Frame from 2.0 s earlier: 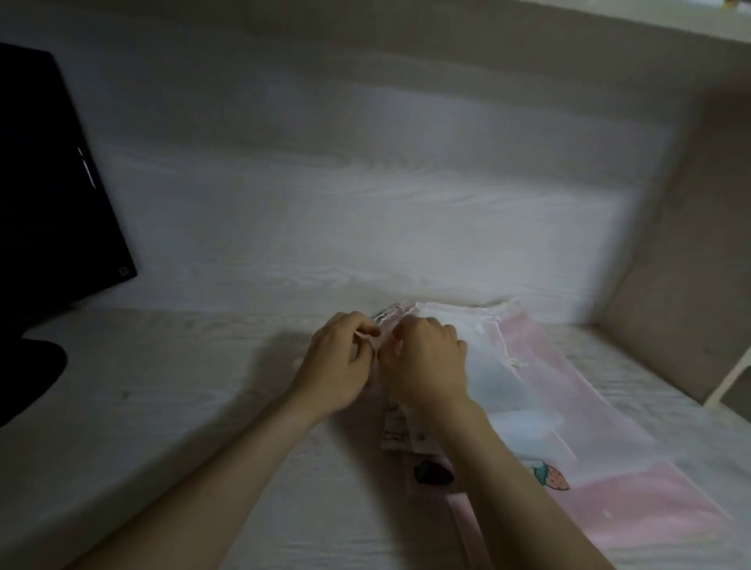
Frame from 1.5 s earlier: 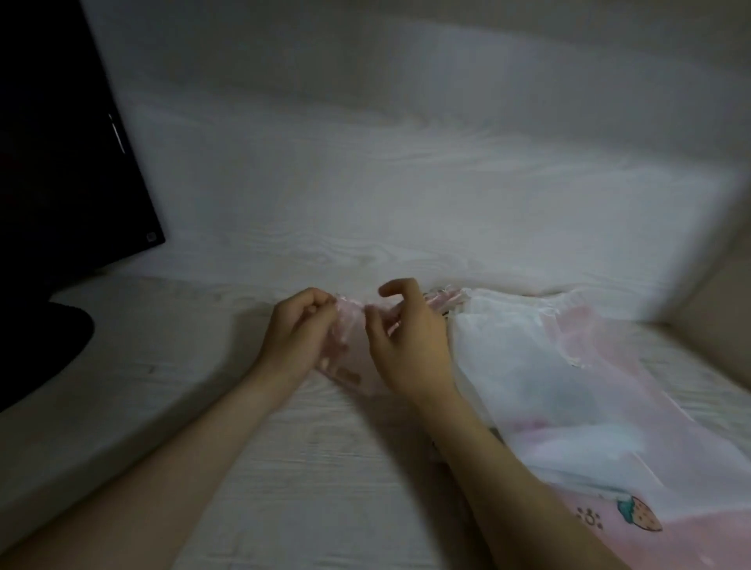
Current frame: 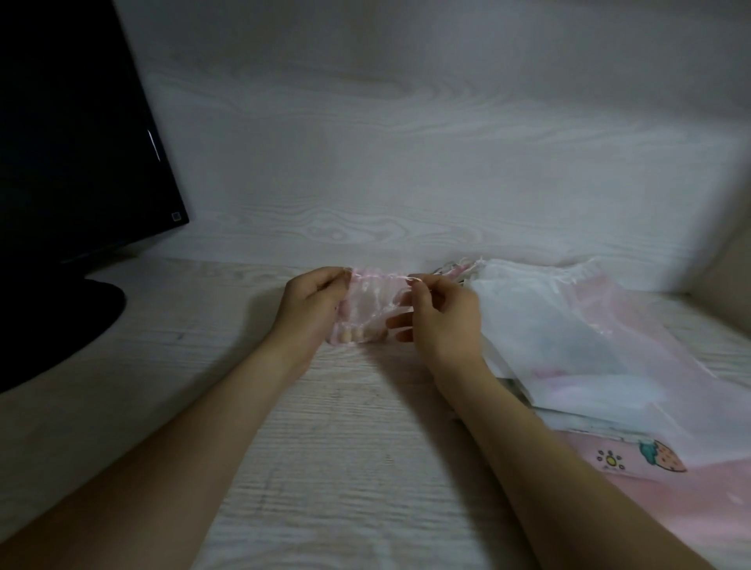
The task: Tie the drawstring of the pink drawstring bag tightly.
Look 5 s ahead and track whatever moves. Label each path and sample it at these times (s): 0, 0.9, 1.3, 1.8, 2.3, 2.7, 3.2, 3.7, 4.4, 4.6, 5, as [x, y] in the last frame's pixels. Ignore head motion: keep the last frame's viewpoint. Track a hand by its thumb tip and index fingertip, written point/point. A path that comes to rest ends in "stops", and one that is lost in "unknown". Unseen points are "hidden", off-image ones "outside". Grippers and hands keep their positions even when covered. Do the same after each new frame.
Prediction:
small sheer pink drawstring bag: [373, 308] [371, 299] [366, 302] [366, 302] [372, 305] [366, 305] [363, 318] [351, 332] [366, 333] [371, 337] [360, 328]
left hand: [346, 277]/[357, 289] [309, 275]/[308, 261] [312, 272]/[311, 259] [312, 272]/[311, 258] [308, 272]/[304, 257] [280, 278]/[267, 256] [314, 257]/[328, 254] [343, 259]/[347, 252] [365, 283]/[377, 293] [379, 291]/[396, 308] [360, 283]/[371, 292]
right hand: [423, 284]/[408, 282] [423, 268]/[410, 272] [411, 267]/[405, 266] [401, 281]/[393, 274] [427, 266]/[440, 255] [460, 279]/[476, 265] [358, 312]/[371, 295] [362, 310]/[355, 330] [375, 292]/[364, 313] [391, 286]/[374, 297] [405, 286]/[414, 274]

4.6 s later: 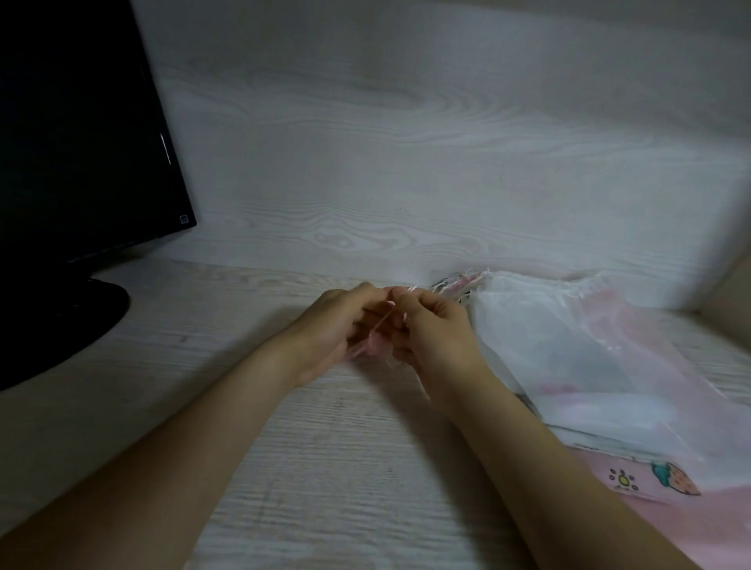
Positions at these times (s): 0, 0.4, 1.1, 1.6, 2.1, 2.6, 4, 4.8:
small sheer pink drawstring bag: [375, 347] [365, 336] [359, 327] [356, 330] [367, 345] [365, 350] [367, 353] [377, 327]
left hand: [385, 300]/[402, 317] [366, 291]/[378, 300] [348, 275]/[357, 286] [339, 269]/[348, 277] [362, 284]/[373, 295] [360, 288]/[368, 295] [385, 317]/[390, 332] [378, 309]/[372, 300]
right hand: [397, 296]/[380, 306] [411, 296]/[421, 284] [385, 314]/[384, 321] [427, 276]/[414, 279] [371, 310]/[373, 334] [404, 311]/[384, 319] [370, 321]/[382, 303] [399, 294]/[392, 306]

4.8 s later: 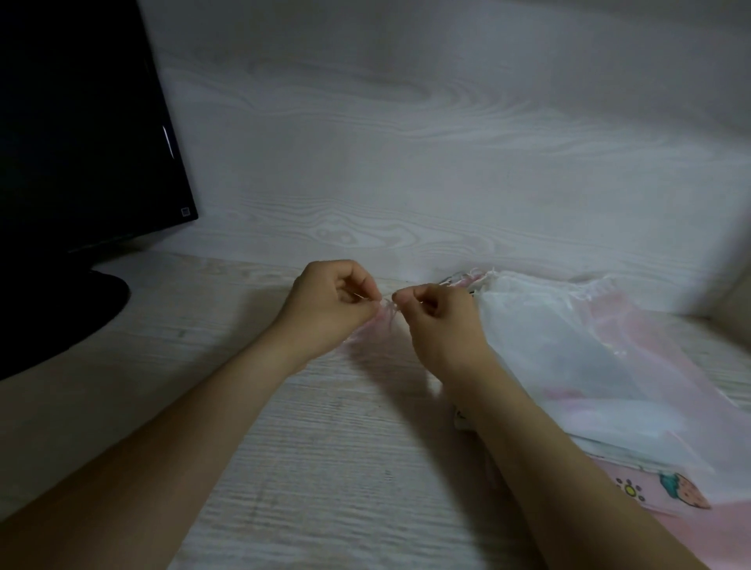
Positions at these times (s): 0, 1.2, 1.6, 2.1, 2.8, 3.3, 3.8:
small sheer pink drawstring bag: [377, 326] [367, 360] [355, 361] [358, 359] [360, 365] [353, 365] [365, 365]
left hand: [379, 307]/[373, 297] [379, 291]/[383, 298] [375, 286]/[381, 301] [379, 308]/[386, 324] [387, 305]/[394, 332] [379, 299]/[384, 322] [386, 313]/[387, 331]
right hand: [401, 293]/[393, 304] [376, 309]/[389, 329] [381, 332]/[394, 361] [407, 269]/[410, 309] [402, 286]/[392, 294] [419, 306]/[392, 295] [376, 317]/[376, 308]

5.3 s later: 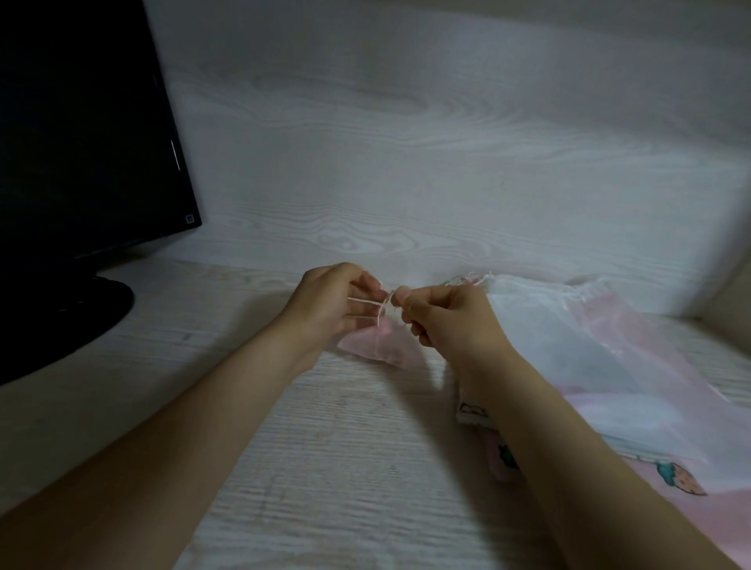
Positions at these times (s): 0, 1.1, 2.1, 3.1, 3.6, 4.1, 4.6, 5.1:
small sheer pink drawstring bag: [384, 344] [375, 331] [377, 340] [386, 353] [385, 357] stops
left hand: [362, 281]/[377, 291] [375, 310]/[379, 309] [361, 299]/[352, 305] [379, 301]/[382, 320] [388, 311]/[397, 317] [383, 334]/[389, 341] [381, 320]/[387, 327] [388, 325]/[399, 327]
right hand: [409, 299]/[404, 319] [389, 313]/[391, 311] [392, 318]/[382, 322] [391, 305]/[388, 310] [407, 300]/[401, 308] [415, 303]/[403, 291] [396, 316]/[395, 298] [392, 325]/[387, 332]

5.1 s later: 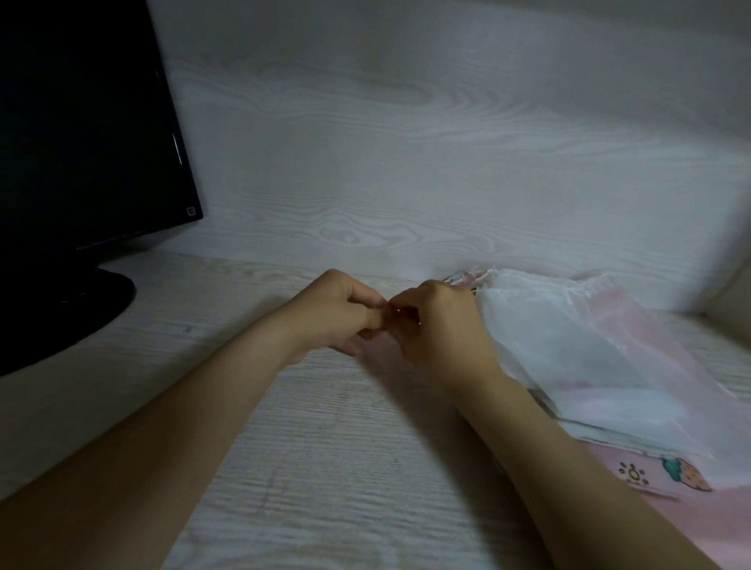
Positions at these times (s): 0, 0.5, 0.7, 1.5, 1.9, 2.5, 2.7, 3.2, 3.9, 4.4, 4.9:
small sheer pink drawstring bag: [384, 350] [384, 346] [388, 346] [394, 339] [393, 337] [389, 344] [387, 348] [386, 346] [385, 338] [390, 346] [386, 335]
left hand: [391, 318]/[402, 320] [394, 319]/[385, 291] [395, 314]/[387, 293] [385, 306]/[397, 296] [382, 304]/[387, 293] [393, 304]/[398, 304] [386, 305]/[380, 321] [393, 310]/[397, 304] [372, 279]/[379, 284] [396, 309]/[390, 296] [374, 275]/[380, 280]
right hand: [395, 319]/[390, 325] [404, 322]/[390, 329] [408, 320]/[396, 322] [410, 313]/[403, 318] [400, 306]/[393, 300] [404, 311]/[399, 313] [401, 316]/[392, 316] [410, 308]/[401, 313] [407, 308]/[402, 313] [412, 309]/[410, 318] [413, 311]/[411, 319]

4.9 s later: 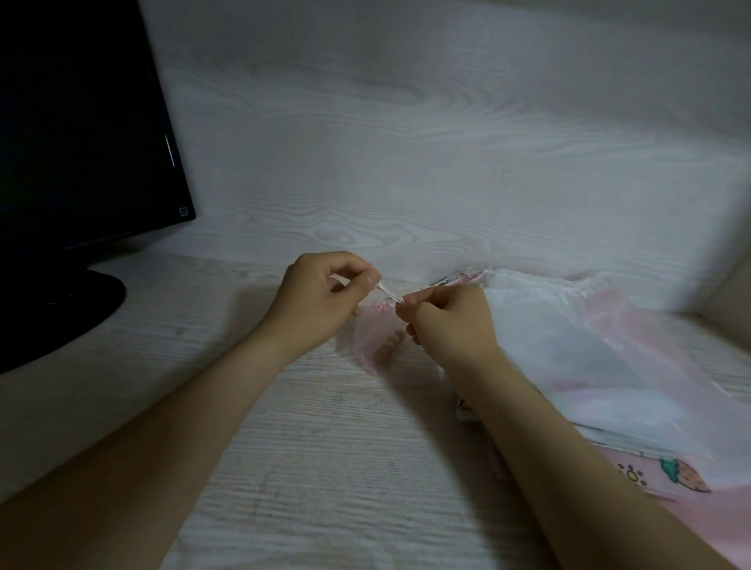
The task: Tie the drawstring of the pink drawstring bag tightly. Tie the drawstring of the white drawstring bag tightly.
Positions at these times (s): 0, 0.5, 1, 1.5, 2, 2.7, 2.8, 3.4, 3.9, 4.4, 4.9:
small sheer pink drawstring bag: [380, 336] [380, 337] [376, 340] [377, 335] [370, 306] [296, 278] [285, 274] stops
white drawstring bag: [568, 355] [568, 355] [568, 355] [568, 355] [568, 355] [568, 355] [568, 355] [568, 355] [568, 355] [550, 336] [389, 311]
left hand: [369, 275]/[375, 280] [387, 293]/[391, 292] [354, 270]/[358, 290] [344, 279]/[336, 298] [351, 295]/[352, 306] [326, 309]/[333, 300] [333, 311]/[328, 303] [360, 316]/[368, 319] [395, 347]/[401, 337] [376, 312]/[390, 297] [337, 287]/[351, 270]
right hand: [409, 311]/[407, 320] [404, 305]/[398, 314] [402, 310]/[401, 297] [411, 314]/[399, 315] [405, 289]/[405, 281] [377, 315]/[367, 320] [377, 316]/[365, 321] [388, 296]/[382, 302] [475, 330]/[485, 281] [467, 299]/[456, 265] [421, 305]/[391, 286]

